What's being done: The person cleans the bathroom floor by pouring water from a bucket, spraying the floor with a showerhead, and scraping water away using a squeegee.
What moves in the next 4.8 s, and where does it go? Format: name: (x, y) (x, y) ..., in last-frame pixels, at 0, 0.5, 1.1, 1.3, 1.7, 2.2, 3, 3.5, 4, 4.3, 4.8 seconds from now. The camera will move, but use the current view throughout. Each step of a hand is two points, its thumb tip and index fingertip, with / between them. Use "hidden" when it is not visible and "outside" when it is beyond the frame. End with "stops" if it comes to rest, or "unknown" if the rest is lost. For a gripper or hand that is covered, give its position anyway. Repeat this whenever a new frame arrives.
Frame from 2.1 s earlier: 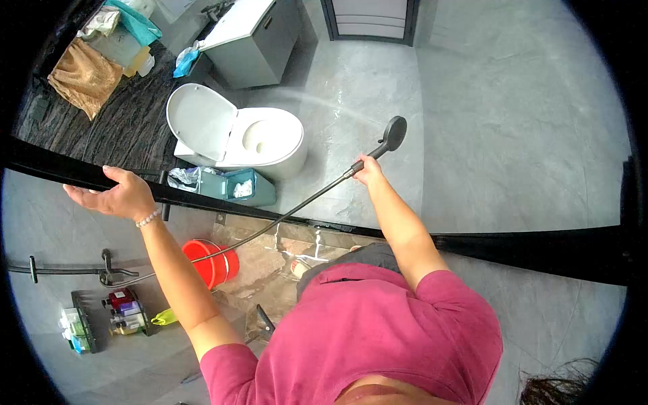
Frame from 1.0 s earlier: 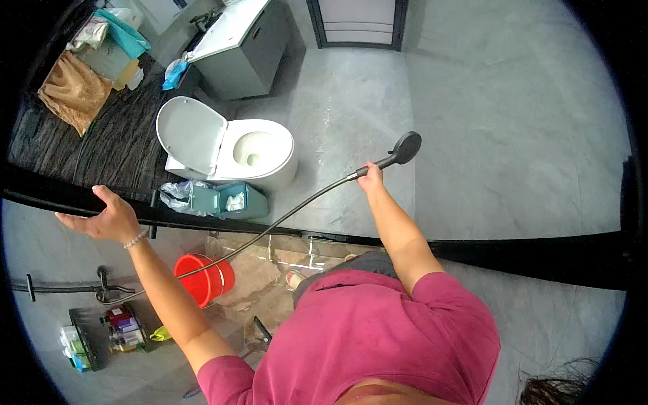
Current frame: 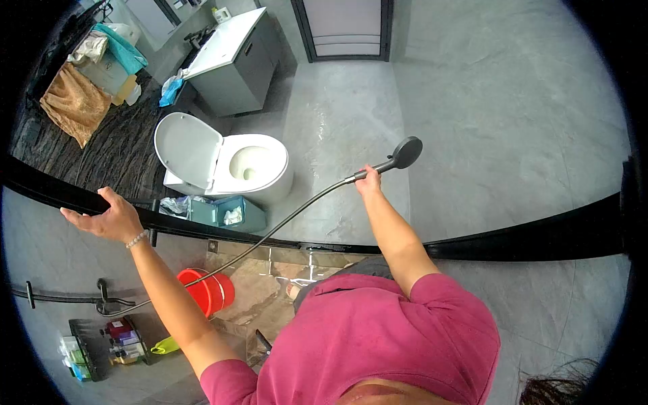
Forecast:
black handheld showerhead: (401, 156) (426, 172) (439, 215) (440, 220) (438, 218) (437, 218) (425, 211) (433, 224) (411, 227) (408, 234) (361, 214)
left hand: (99, 185)/(64, 207) (98, 184)/(63, 207) (102, 179)/(63, 207) (102, 180)/(63, 208) (101, 178)/(61, 208) (101, 178)/(62, 206) (100, 176)/(63, 205) (100, 177)/(65, 203) (107, 175)/(67, 204) (99, 184)/(70, 208) (95, 185)/(58, 207)
right hand: (367, 165)/(371, 166) (389, 173)/(396, 176) (400, 206)/(401, 208) (401, 209)/(402, 212) (400, 209)/(400, 210) (399, 211)/(400, 214) (388, 218)/(389, 219) (400, 223)/(397, 226) (385, 239)/(383, 245) (383, 242)/(383, 250) (340, 232)/(340, 235)

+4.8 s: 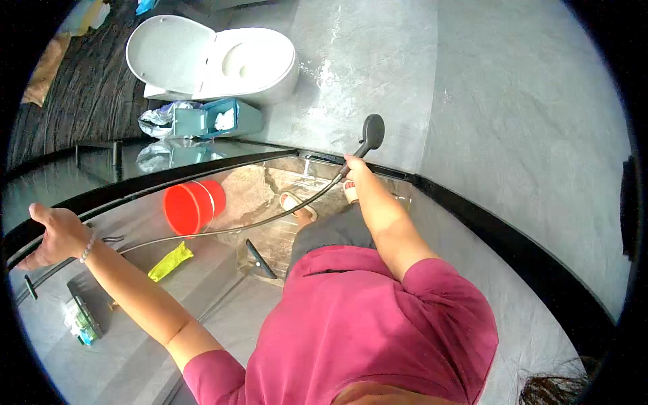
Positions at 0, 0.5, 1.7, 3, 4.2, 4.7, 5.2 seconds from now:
black handheld showerhead: (371, 137) (363, 137) (403, 162) (405, 160) (411, 115) (400, 77) (433, 118)
right hand: (344, 153)/(343, 157) (333, 149)/(336, 157) (380, 169)/(378, 173) (375, 168)/(376, 171) (376, 122)/(375, 124) (365, 90)/(365, 91) (397, 118)/(397, 122)

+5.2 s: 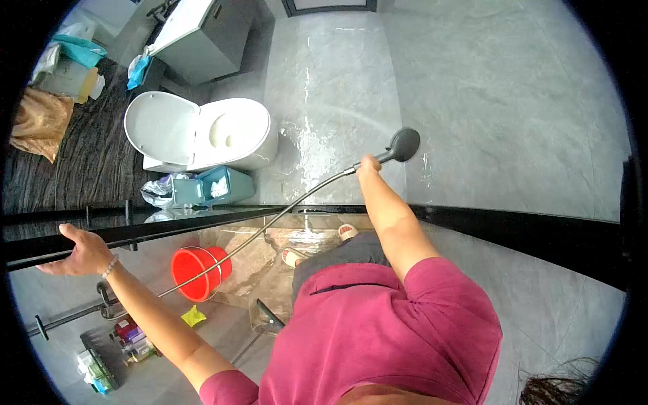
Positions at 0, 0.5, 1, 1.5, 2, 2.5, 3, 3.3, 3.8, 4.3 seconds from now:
black handheld showerhead: (400, 147) (390, 180) (394, 172) (415, 171) (416, 209) (404, 201) (419, 200) (409, 198) (425, 194) (423, 217)
left hand: (64, 215)/(41, 263) (64, 214)/(43, 263) (63, 215)/(42, 260) (63, 215)/(40, 260) (64, 214)/(41, 255) (67, 214)/(43, 256) (65, 229)/(44, 264) (58, 248)/(45, 272) (68, 235)/(47, 273) (63, 234)/(44, 273)
right hand: (368, 157)/(370, 160) (367, 188)/(365, 191) (363, 177)/(364, 178) (385, 160)/(382, 164) (386, 206)/(381, 208) (379, 208)/(377, 211) (392, 201)/(390, 202) (386, 205)/(384, 207) (394, 188)/(392, 190) (394, 204)/(389, 204)

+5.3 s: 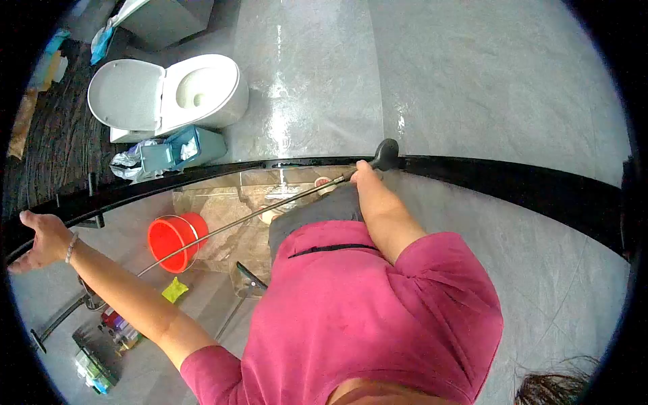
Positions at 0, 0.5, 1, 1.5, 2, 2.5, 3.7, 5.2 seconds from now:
black handheld showerhead: (385, 156) (367, 147) (365, 141) (404, 133) (398, 128) (378, 157) (79, 329) hidden
long-handled blue floor squeegee: (227, 319) (227, 319) (227, 319) (227, 319) (227, 319) (227, 319) (227, 319) (196, 344)
right hand: (358, 162)/(359, 168) (345, 165)/(347, 171) (338, 155)/(340, 163) (374, 133)/(372, 135) (358, 144)/(361, 141) (346, 177)/(348, 174) (92, 329)/(84, 319) (149, 294)/(143, 286)

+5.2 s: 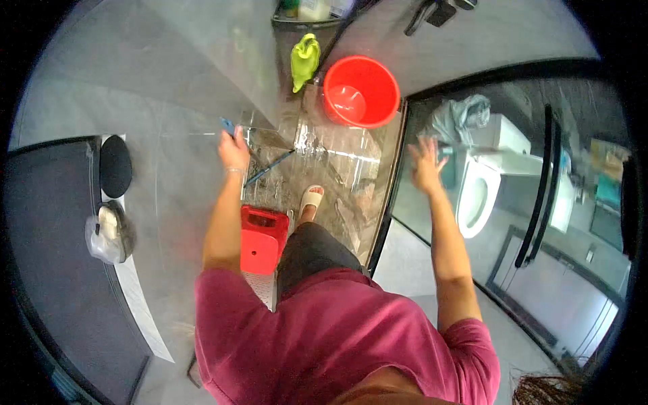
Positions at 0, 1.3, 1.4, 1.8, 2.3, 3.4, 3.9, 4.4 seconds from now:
long-handled blue floor squeegee: (251, 155) (445, 339) (457, 334) (493, 321) (524, 303) (532, 285) (554, 285) (526, 264)
left hand: (241, 131)/(236, 132) (448, 364)/(447, 362) (461, 351)/(460, 350) (501, 333)/(501, 331) (527, 300)/(525, 299) (525, 278)/(524, 278) (535, 274)/(534, 275) (531, 260)/(530, 261)
right hand: (405, 159)/(410, 139) (446, 339)/(444, 339) (457, 329)/(455, 329) (490, 317)/(490, 317) (512, 288)/(512, 288) (511, 273)/(509, 273) (520, 259)/(516, 260) (511, 259)/(511, 260)

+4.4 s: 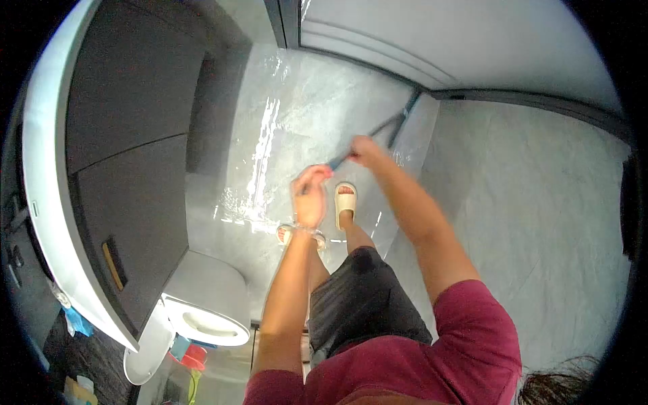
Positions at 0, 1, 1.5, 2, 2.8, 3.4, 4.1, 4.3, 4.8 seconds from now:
long-handled blue floor squeegee: (367, 140) (230, 282) (248, 239) (237, 212) (147, 158) (162, 217) (227, 282) (287, 288) (273, 279)
left hand: (323, 176)/(330, 178) (240, 366)/(244, 362) (229, 317)/(233, 315) (207, 294)/(216, 291) (115, 228)/(119, 226) (144, 259)/(149, 254) (275, 345)/(280, 333) (355, 350)/(362, 336) (330, 319)/(332, 311)
right hand: (347, 158)/(352, 157) (233, 297)/(243, 290) (246, 252)/(256, 247) (244, 211)/(244, 212) (174, 167)/(171, 169) (176, 194)/(178, 194) (249, 286)/(252, 278) (321, 302)/(321, 285) (295, 282)/(295, 270)

